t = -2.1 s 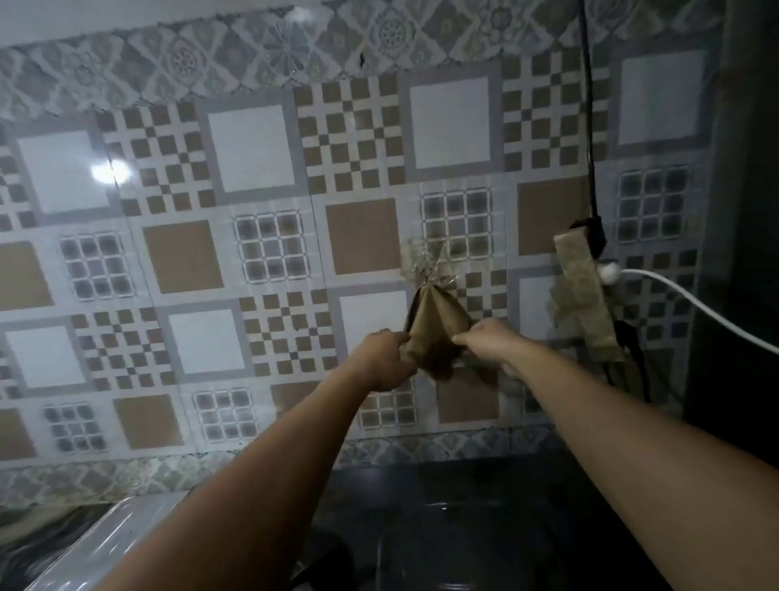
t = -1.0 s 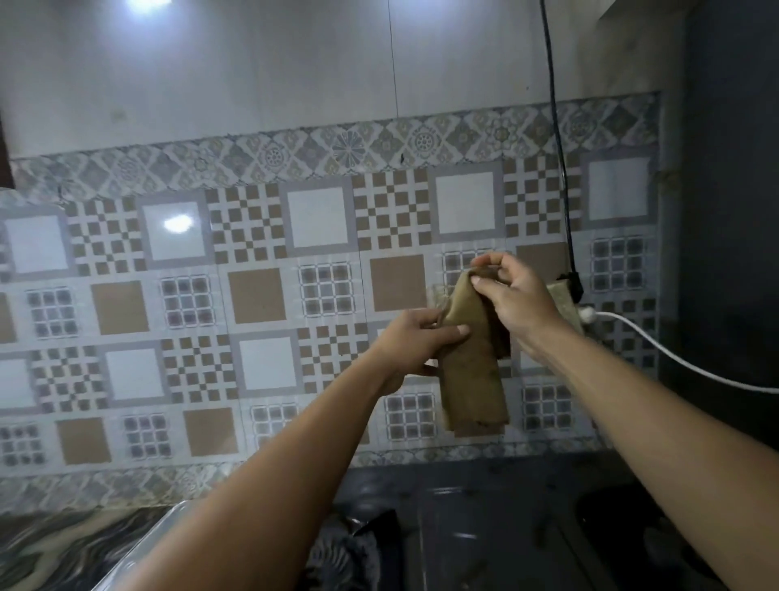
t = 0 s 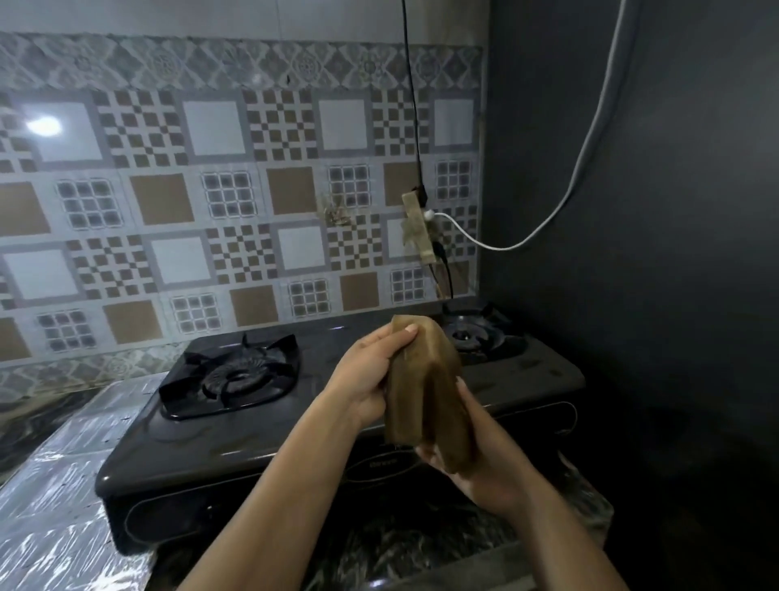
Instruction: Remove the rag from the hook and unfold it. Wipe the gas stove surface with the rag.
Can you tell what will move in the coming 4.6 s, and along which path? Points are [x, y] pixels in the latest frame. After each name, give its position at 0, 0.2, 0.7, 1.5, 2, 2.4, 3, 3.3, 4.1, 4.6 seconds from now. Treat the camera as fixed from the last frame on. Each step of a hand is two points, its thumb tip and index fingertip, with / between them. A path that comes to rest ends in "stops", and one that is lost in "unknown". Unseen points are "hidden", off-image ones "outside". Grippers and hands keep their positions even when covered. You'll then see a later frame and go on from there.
brown cloth rag: [426, 390] [436, 422] [461, 458] [515, 436] [550, 502] [548, 493] [551, 386] [545, 396] [539, 353] [539, 347]
left hand: [417, 328]/[427, 324] [427, 363]/[439, 355] [417, 434]/[423, 431] [446, 394]/[431, 414] [528, 480]/[527, 469] [508, 452]/[510, 431] [467, 461]/[439, 398] [464, 461]/[439, 396] [466, 464]/[438, 395] [469, 466]/[440, 395]
right hand: [451, 383]/[415, 390] [455, 411]/[422, 421] [501, 405]/[511, 386] [541, 386]/[543, 390] [539, 460]/[529, 438] [546, 473]/[528, 461] [547, 401]/[541, 378] [546, 391]/[536, 378] [535, 354]/[528, 346] [541, 349]/[534, 336]

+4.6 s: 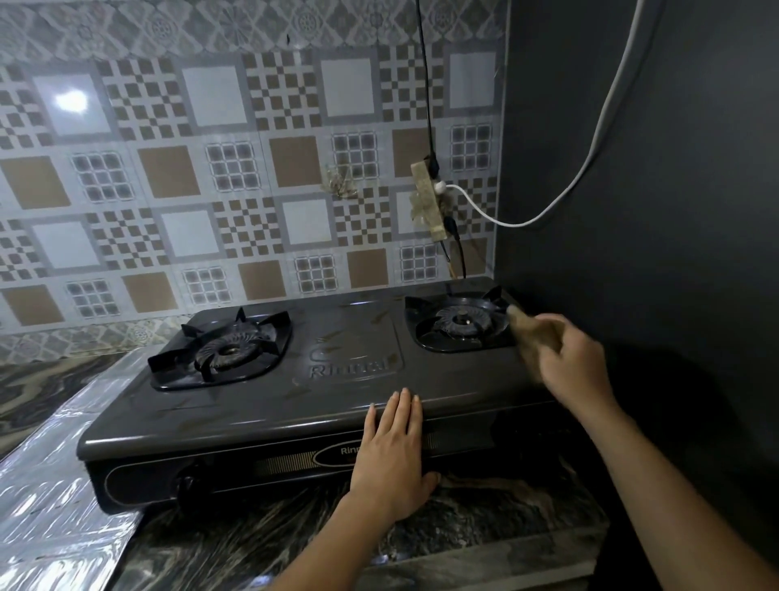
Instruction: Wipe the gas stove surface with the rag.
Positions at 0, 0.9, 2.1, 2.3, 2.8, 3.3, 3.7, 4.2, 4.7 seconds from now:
brown cloth rag: [533, 338] [548, 353] [540, 339] [496, 366] [565, 308] [559, 290] [537, 338] [525, 335] [552, 345]
left hand: [441, 462]/[417, 384] [479, 419]/[460, 361] [472, 419]/[463, 368] [474, 417]/[462, 370] [511, 397]/[499, 351] stops
right hand: [535, 340]/[529, 325] [539, 358]/[537, 353] [535, 343]/[539, 341] [491, 368]/[492, 361] [558, 307]/[559, 301] [561, 292]/[553, 284] [546, 340]/[543, 341] [535, 344]/[530, 339] [555, 353]/[551, 338]

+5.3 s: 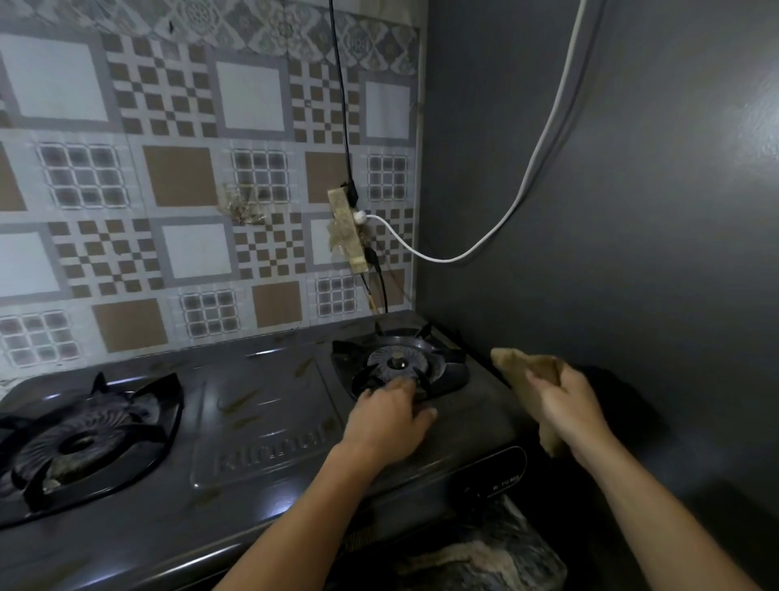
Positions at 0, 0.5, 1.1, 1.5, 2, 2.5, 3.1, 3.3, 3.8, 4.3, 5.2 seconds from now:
brown cloth rag: [531, 383] [438, 418] [447, 414] [476, 318] [473, 334] [486, 361] [486, 394] [489, 345] [465, 314] [469, 345] [476, 350]
left hand: [434, 404]/[414, 381] [413, 430]/[384, 397] [408, 427]/[384, 396] [378, 379]/[348, 376] [380, 386]/[345, 380] [378, 386]/[343, 393] [379, 385]/[351, 393] [370, 373]/[344, 378] [365, 379]/[337, 367] [371, 383]/[336, 370] [373, 370]/[343, 382]
right hand: [525, 369]/[521, 367] [442, 430]/[426, 416] [441, 425]/[433, 415] [486, 325]/[472, 307] [478, 322]/[475, 319] [469, 348]/[473, 353] [492, 394]/[483, 391] [498, 353]/[488, 340] [468, 308]/[454, 307] [455, 334]/[456, 341] [461, 334]/[458, 342]

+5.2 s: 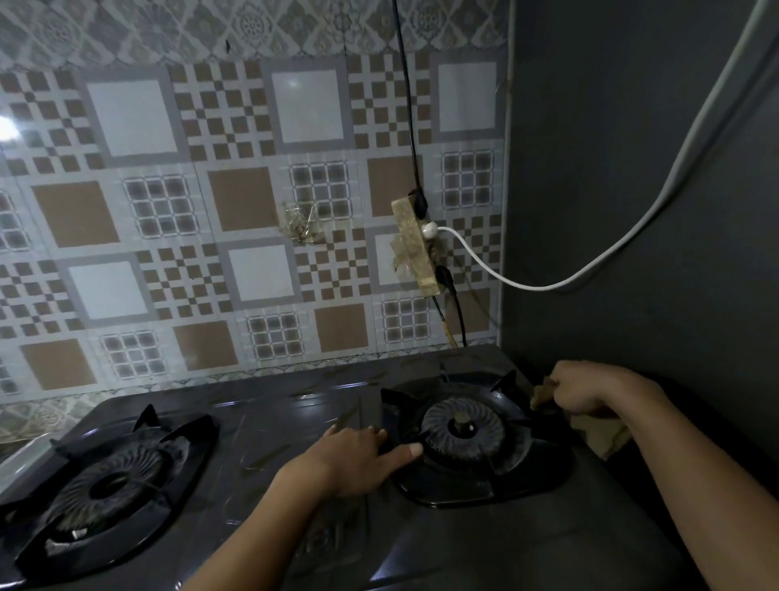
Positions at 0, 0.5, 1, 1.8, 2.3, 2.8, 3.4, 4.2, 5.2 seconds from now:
brown cloth rag: [584, 420] [517, 364] [510, 349] [493, 354] [476, 332] [487, 346] [481, 356] [478, 349] [399, 357]
left hand: [419, 445]/[389, 444] [404, 421]/[390, 415] [412, 421]/[387, 415] [413, 423]/[385, 411] [413, 426]/[382, 413] [411, 425]/[381, 418] [412, 427]/[383, 412] [413, 428]/[382, 409] [410, 427]/[380, 406]
right hand: [560, 395]/[555, 403] [512, 361]/[507, 365] [501, 339]/[500, 332] [500, 347]/[496, 349] [483, 335]/[482, 331] [479, 329]/[481, 332] [478, 348]/[476, 352] [476, 338]/[471, 338] [413, 353]/[404, 349]

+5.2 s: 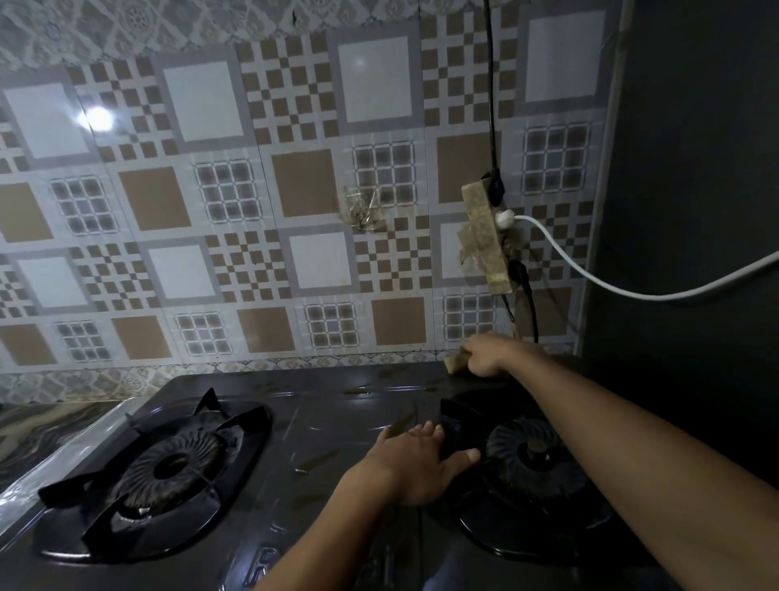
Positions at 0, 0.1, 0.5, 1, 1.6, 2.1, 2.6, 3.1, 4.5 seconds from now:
brown cloth rag: [461, 362] [466, 369] [467, 335] [443, 365] [522, 496] outside outside outside [378, 526]
left hand: [473, 450]/[438, 417] [473, 450]/[438, 417] [473, 451]/[438, 418] [475, 442]/[440, 420] outside outside outside outside outside
right hand: [477, 359]/[466, 353] [479, 358]/[465, 360] [478, 340]/[472, 337] [438, 346]/[434, 335] [532, 506]/[493, 481] outside outside outside [382, 526]/[370, 491]

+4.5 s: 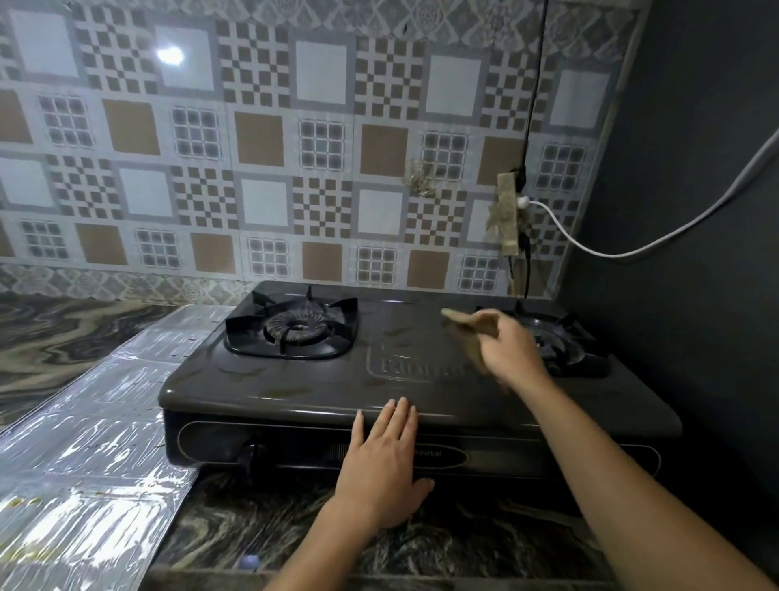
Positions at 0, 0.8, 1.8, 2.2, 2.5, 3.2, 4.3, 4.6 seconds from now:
brown cloth rag: [475, 331] [489, 320] [454, 361] [495, 337] [450, 362] [395, 367] [378, 408] [431, 389]
left hand: [433, 466]/[414, 392] [432, 465]/[414, 391] [433, 467]/[413, 392] [434, 468]/[413, 393] [432, 470]/[414, 393] [373, 452]/[350, 389] [369, 459]/[353, 391] [396, 427]/[367, 374]
right hand: [480, 328]/[470, 317] [491, 326]/[481, 323] [473, 367]/[455, 357] [496, 325]/[490, 323] [459, 376]/[451, 359] [399, 379]/[394, 367] [378, 417]/[365, 409] [430, 380]/[420, 377]

